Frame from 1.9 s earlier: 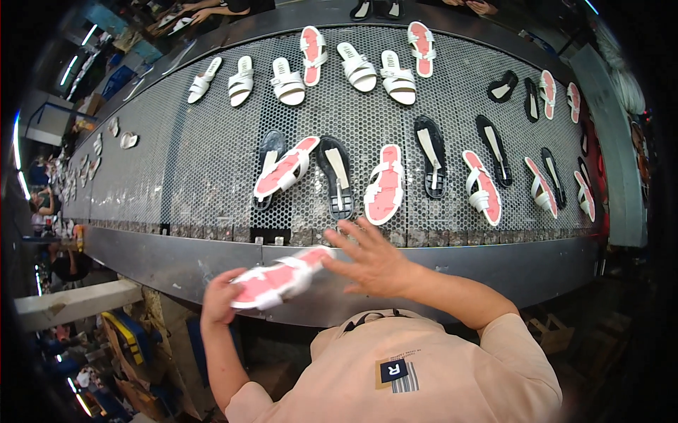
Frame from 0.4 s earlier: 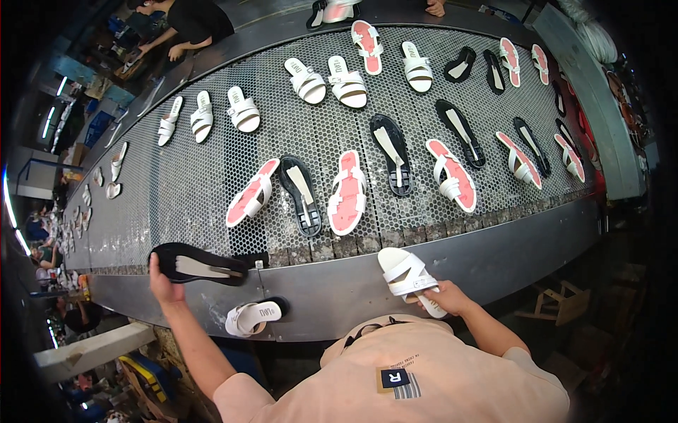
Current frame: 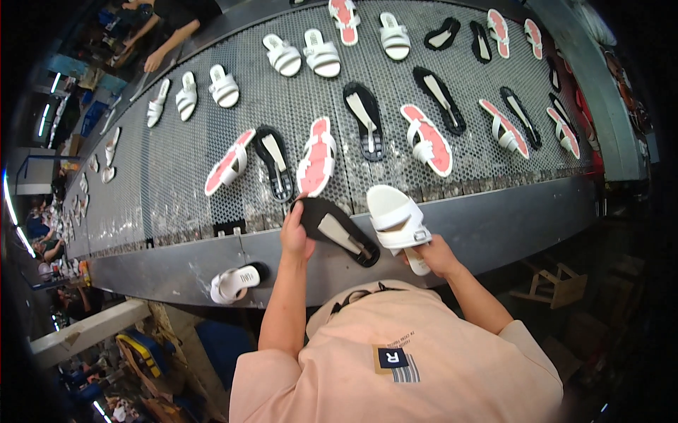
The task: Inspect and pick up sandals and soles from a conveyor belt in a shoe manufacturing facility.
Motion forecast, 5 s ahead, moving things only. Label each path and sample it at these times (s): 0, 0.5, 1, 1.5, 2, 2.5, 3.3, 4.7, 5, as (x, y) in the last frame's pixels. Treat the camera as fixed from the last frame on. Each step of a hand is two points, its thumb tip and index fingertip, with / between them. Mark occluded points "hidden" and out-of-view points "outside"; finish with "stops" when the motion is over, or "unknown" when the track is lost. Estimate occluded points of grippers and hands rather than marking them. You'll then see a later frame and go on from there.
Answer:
white strappy sandal upper: (398, 226) (365, 239) (370, 239) (373, 241) (371, 246) (366, 246) (372, 246) (390, 245) (409, 250)
black sandal sole: (337, 229) (355, 214) (366, 215) (377, 216) (390, 223) (397, 221) (434, 223) (467, 217) (484, 219)
left hand: (297, 204)/(306, 193) (346, 212)/(338, 190) (353, 206)/(348, 191) (353, 206)/(354, 194) (364, 220)/(360, 213) (347, 230)/(343, 225) (419, 251)/(425, 225) (437, 249)/(440, 222) (455, 243)/(454, 216)
right hand: (410, 244)/(404, 245) (384, 246)/(378, 249) (389, 244)/(384, 248) (395, 245)/(390, 248) (395, 249)/(391, 251) (413, 239)/(412, 244) (435, 240)/(437, 216) (448, 239)/(445, 218) (462, 229)/(455, 216)

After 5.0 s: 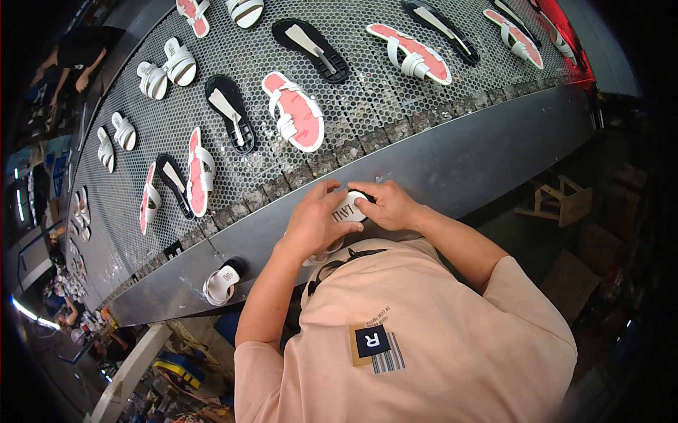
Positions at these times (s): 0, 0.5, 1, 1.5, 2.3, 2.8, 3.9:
white strappy sandal upper: (335, 220) (341, 210) (349, 193) (372, 171) (353, 140) outside outside
black sandal sole: (339, 216) (347, 204) (357, 185) (380, 163) (359, 138) hidden hidden
white strappy sandal upper: (148, 199) (148, 199) (148, 199) (148, 199) (148, 199) (148, 199) (310, 224)
left hand: (352, 223)/(344, 190) (362, 179)/(355, 170) (354, 149)/(345, 143) (371, 214)/(368, 203) (369, 183)/(365, 173) (182, 238)/(164, 244) (162, 203)/(162, 192)
right hand: (359, 203)/(351, 187) (370, 161)/(363, 151) (351, 191)/(344, 184) (375, 166)/(364, 156) (385, 181)/(374, 177) (355, 19)/(355, 18) (302, 237)/(306, 233)

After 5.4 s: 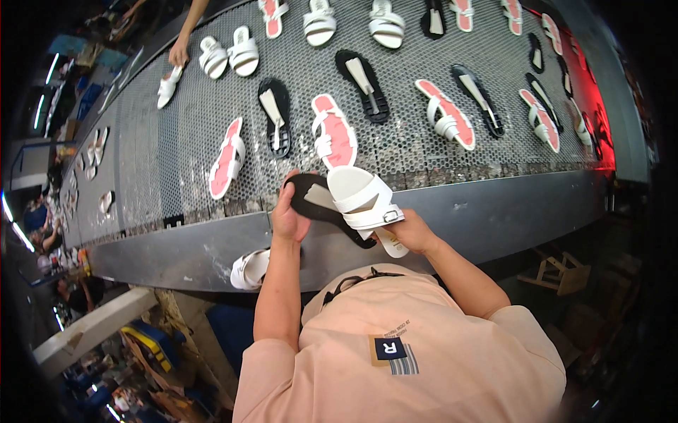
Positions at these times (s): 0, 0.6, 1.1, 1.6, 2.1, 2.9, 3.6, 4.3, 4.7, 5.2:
white strappy sandal upper: (367, 208) (352, 217) (358, 218) (363, 223) (365, 224) (378, 217) (399, 217) (431, 223) (442, 214) (443, 204)
black sandal sole: (326, 206) (335, 205) (348, 208) (357, 218) (364, 216) (388, 218) (402, 219) (426, 223) (432, 214) (434, 204)
left hand: (289, 185)/(298, 170) (326, 190)/(320, 172) (335, 191)/(329, 173) (343, 199)/(337, 183) (340, 204)/(334, 199) (406, 233)/(415, 207) (417, 230)/(426, 204) (442, 218)/(438, 191) (452, 198)/(444, 199) (452, 181)/(445, 183)
right hand: (379, 221)/(373, 223) (365, 226)/(360, 229) (371, 226)/(369, 231) (379, 230)/(375, 230) (400, 228)/(401, 230) (427, 235)/(429, 212) (435, 235)/(430, 203) (460, 205)/(454, 191) (468, 178)/(458, 168) (443, 205)/(434, 202)

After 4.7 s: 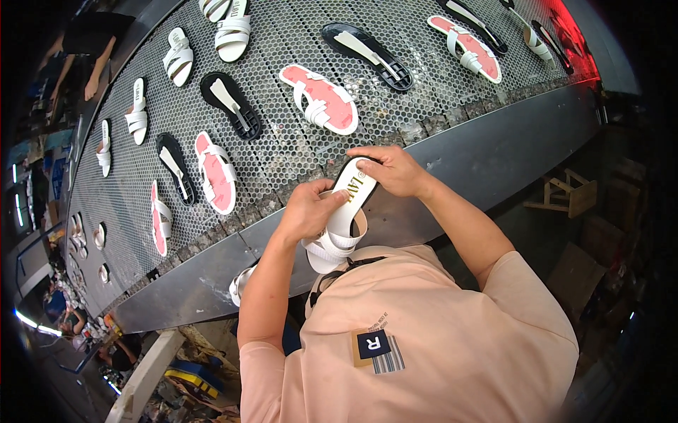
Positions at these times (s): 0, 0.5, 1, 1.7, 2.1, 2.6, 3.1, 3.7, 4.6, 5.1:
white strappy sandal upper: (341, 215) (343, 200) (360, 179) (396, 4) outside stops
black sandal sole: (341, 210) (346, 195) (362, 173) hidden hidden hidden hidden hidden hidden hidden
white strappy sandal upper: (160, 218) (160, 218) (160, 218) (160, 218) (159, 218) (201, 242) (389, 205) (402, 206) (396, 173) (391, 180)
black sandal sole: (176, 168) (176, 168) (176, 168) (176, 168) (176, 168) (176, 168) (187, 169) (158, 214) (360, 176) (370, 172)
left hand: (346, 196)/(343, 195) (343, 174)/(341, 176) (357, 223)/(355, 210) (223, 198)/(193, 203) (174, 241)/(160, 235) (187, 254)/(183, 235) (176, 142)/(153, 149) (123, 214)/(125, 212) (327, 156)/(333, 142) (362, 156)/(349, 139)
right hand: (360, 166)/(348, 156) (344, 201)/(338, 197) (361, 180)/(351, 173) (410, 31)/(401, 26) (391, 56)/(400, 38) (236, 219)/(210, 192) (404, 215)/(400, 213) (417, 217)/(416, 214) (413, 181)/(406, 181) (406, 191)/(400, 190)

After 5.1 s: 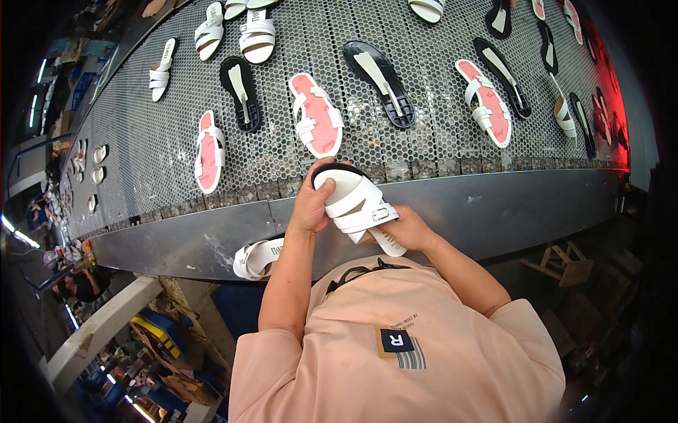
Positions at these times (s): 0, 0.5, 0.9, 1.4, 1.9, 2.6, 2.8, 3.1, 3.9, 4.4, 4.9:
white strappy sandal upper: (359, 209) (370, 208) (376, 208) (381, 214) (378, 217) (400, 215) (407, 215) (424, 217) (453, 227) (460, 227) (490, 220)
black sandal sole: (343, 196) (355, 195) (361, 198) (371, 206) (368, 204) (393, 210) (395, 209) (414, 216) (428, 226) (431, 226) (454, 213)
left hand: (334, 181)/(332, 160) (343, 179)/(343, 161) (345, 175)/(348, 162) (356, 189)/(353, 176) (345, 196)/(340, 189) (418, 232)/(428, 206) (419, 232)/(430, 204) (425, 237)/(435, 203) (438, 246)/(449, 209) (448, 246)/(457, 213) (478, 208)/(476, 181)
right hand: (373, 223)/(369, 221) (380, 221)/(374, 218) (384, 222)/(379, 218) (386, 224)/(381, 219) (406, 224)/(408, 226) (423, 220)/(423, 225) (430, 225)/(430, 219) (441, 232)/(442, 196) (452, 245)/(449, 208) (459, 234)/(456, 206) (488, 208)/(484, 180)

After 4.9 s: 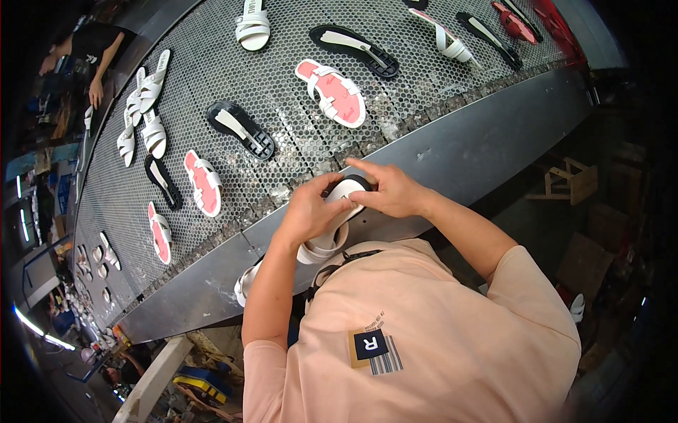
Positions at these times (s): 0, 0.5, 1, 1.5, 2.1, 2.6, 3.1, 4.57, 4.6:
white strappy sandal upper: (332, 220) (338, 204) (341, 189) (363, 167) (366, 161) (378, 156) (373, 154) outside outside
black sandal sole: (337, 213) (339, 198) (339, 185) (348, 170) (347, 165) (357, 162) (352, 158) hidden hidden
left hand: (349, 202)/(339, 176) (347, 173)/(339, 160) (335, 166)/(332, 163) (341, 221)/(334, 200) (349, 211)/(342, 196) (354, 195)/(347, 183) (347, 191)/(348, 180) (166, 264)/(172, 259) (162, 269)/(168, 264)
right hand: (357, 198)/(350, 171) (354, 154)/(346, 153) (342, 180)/(342, 184) (354, 162)/(355, 170) (360, 165)/(352, 174) (363, 170)/(354, 169) (367, 162)/(358, 167) (382, 184)/(383, 158) (372, 185)/(370, 152)

